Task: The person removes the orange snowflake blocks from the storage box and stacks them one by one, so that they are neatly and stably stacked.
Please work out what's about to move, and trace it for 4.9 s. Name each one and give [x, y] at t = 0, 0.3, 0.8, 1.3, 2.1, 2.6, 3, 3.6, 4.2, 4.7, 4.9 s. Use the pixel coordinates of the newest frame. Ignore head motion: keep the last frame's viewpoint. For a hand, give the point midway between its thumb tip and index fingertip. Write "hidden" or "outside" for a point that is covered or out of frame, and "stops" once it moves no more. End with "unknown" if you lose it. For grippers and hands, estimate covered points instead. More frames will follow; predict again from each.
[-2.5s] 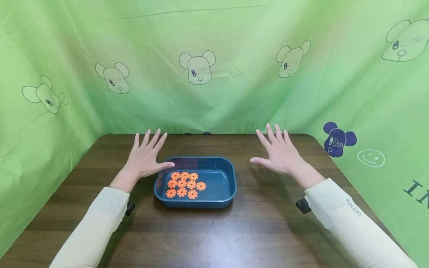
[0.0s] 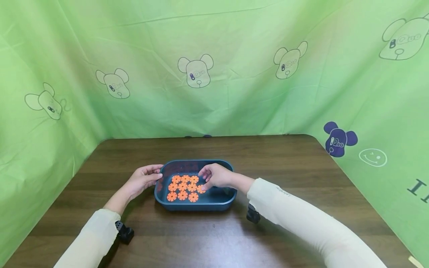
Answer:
orange snowflake block: [201, 189] [202, 189] [202, 189] [202, 189] [203, 189] [203, 188] [203, 189] [201, 181] [207, 167] [221, 156] [227, 154]
right hand: [211, 183] [212, 188] [213, 189] [213, 190] [213, 190] [214, 189] [213, 189] [212, 182] [219, 166] [233, 157] [239, 155]

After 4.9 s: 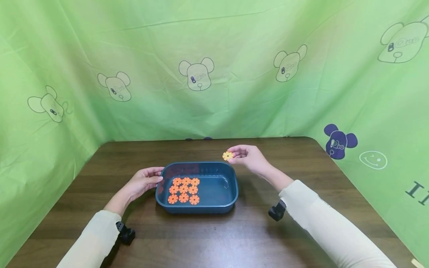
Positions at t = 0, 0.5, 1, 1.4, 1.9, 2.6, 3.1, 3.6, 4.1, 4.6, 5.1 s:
orange snowflake block: [228, 156] [244, 154] [254, 159] [257, 162] [257, 168] [256, 171] stops
right hand: [240, 157] [256, 155] [265, 160] [269, 163] [268, 169] [267, 173] [267, 173] [268, 170] [267, 165] [258, 161] [237, 162]

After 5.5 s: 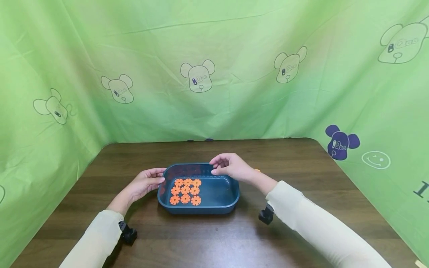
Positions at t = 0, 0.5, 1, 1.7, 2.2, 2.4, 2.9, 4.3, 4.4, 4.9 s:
orange snowflake block: [197, 183] [197, 183] [197, 183] [197, 183] [200, 186] [202, 187] [202, 189] [203, 186] [203, 184] [205, 175]
right hand: [223, 168] [211, 175] [209, 181] [208, 183] [209, 186] [211, 187] [212, 189] [212, 186] [212, 184] [215, 175]

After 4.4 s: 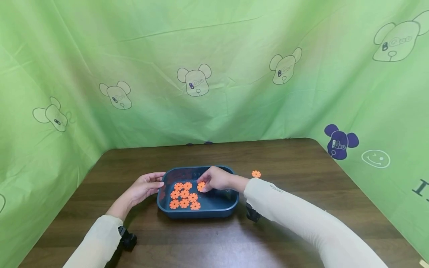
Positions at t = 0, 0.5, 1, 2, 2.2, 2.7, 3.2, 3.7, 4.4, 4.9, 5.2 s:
orange snowflake block: [202, 187] [203, 178] [208, 170] [233, 160] [238, 160] [249, 161] [255, 168] [255, 172] stops
right hand: [211, 186] [214, 177] [219, 169] [244, 160] [249, 160] [261, 161] [266, 168] [267, 172] stops

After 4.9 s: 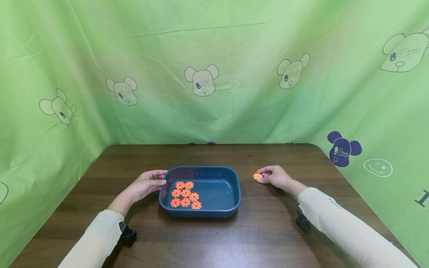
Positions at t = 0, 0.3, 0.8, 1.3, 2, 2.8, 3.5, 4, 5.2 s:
right hand: [268, 177] [268, 177] [269, 174] [264, 166] [244, 164] [212, 180] [206, 192] [204, 196] [207, 196]

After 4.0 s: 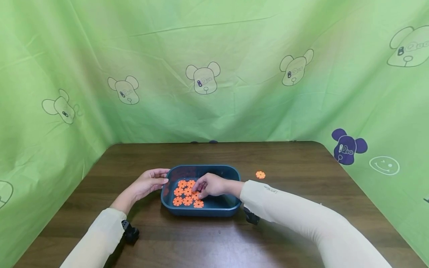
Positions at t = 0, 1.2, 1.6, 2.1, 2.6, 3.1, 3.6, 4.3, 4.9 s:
orange snowflake block: [196, 195] [199, 195] [200, 195] [200, 195] [201, 193] [203, 191] [205, 187] [215, 171] [231, 159]
right hand: [206, 194] [209, 195] [210, 196] [210, 196] [211, 193] [212, 192] [214, 186] [226, 170] [243, 159]

